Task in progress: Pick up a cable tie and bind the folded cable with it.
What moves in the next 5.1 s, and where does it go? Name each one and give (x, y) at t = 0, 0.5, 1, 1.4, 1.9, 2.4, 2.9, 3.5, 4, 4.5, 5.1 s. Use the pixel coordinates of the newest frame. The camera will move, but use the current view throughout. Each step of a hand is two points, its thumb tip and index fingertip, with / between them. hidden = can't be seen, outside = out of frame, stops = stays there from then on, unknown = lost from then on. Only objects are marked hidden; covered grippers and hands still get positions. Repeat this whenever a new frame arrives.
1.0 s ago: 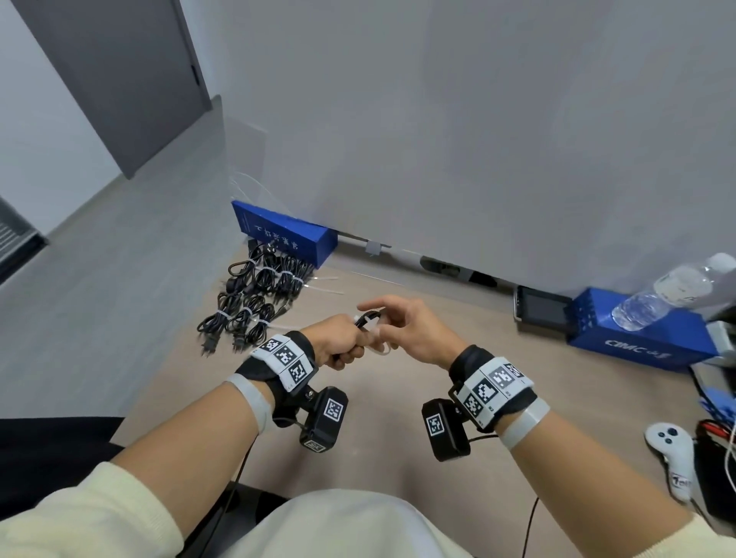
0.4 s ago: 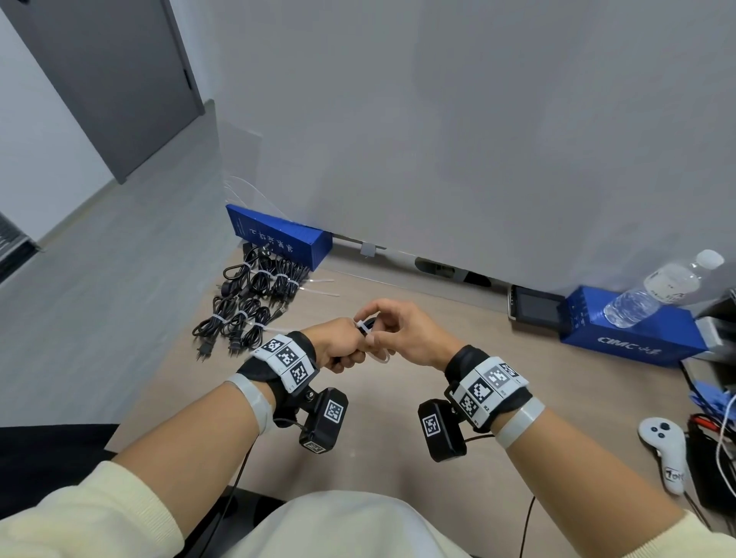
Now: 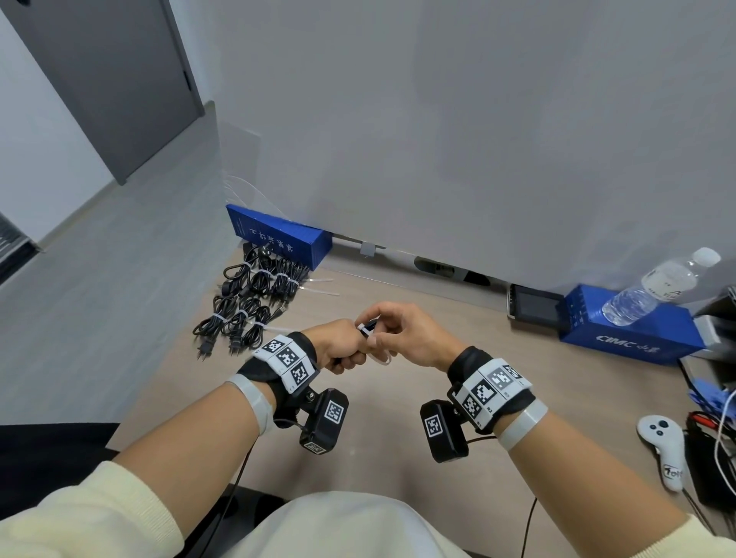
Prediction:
folded black cable: (363, 330) (362, 333) (367, 331) (368, 333) (366, 332) (378, 319) (382, 317) (355, 310) (365, 315) (375, 311) (326, 309)
white cable tie: (373, 343) (370, 344) (375, 346) (378, 348) (378, 352) (385, 325) (391, 322) (378, 315) (391, 316) (396, 326) (341, 321)
left hand: (373, 348)/(381, 359) (371, 354)/(380, 363) (374, 353)/(379, 361) (380, 357)/(383, 359) (369, 350)/(382, 359) (376, 332)/(383, 342) (384, 330)/(388, 342) (364, 321)/(384, 330) (386, 319)/(384, 333) (388, 325)/(384, 331) (336, 315)/(335, 321)
right hand: (370, 338)/(361, 326) (369, 342)/(360, 329) (376, 341)/(364, 330) (378, 342)/(366, 333) (367, 326)/(368, 328) (388, 302)/(388, 307) (396, 309)/(393, 313) (411, 303)/(407, 309) (402, 293)/(405, 303) (397, 322)/(403, 341) (345, 322)/(348, 333)

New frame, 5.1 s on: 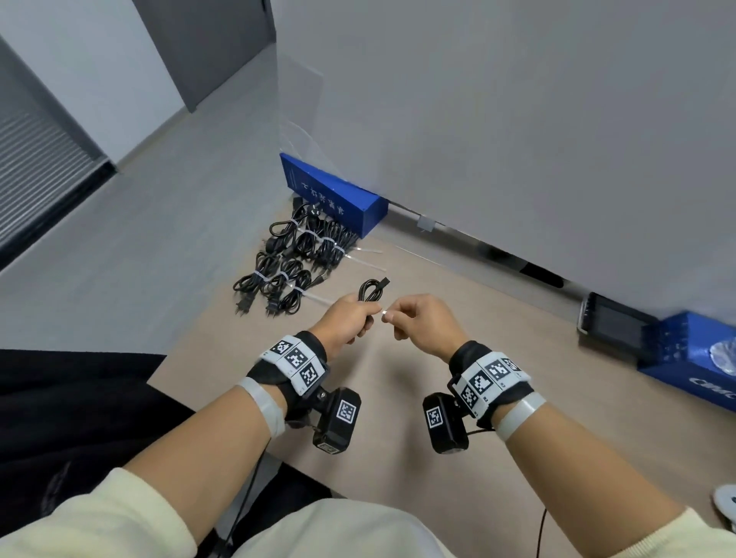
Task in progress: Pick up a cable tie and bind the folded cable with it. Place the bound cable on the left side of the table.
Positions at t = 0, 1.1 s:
folded black cable: (368, 296) (326, 294)
white cable tie: (383, 312) (314, 291)
left hand: (378, 304)/(376, 311) (306, 266)/(314, 278)
right hand: (388, 314)/(388, 326) (327, 289)/(330, 291)

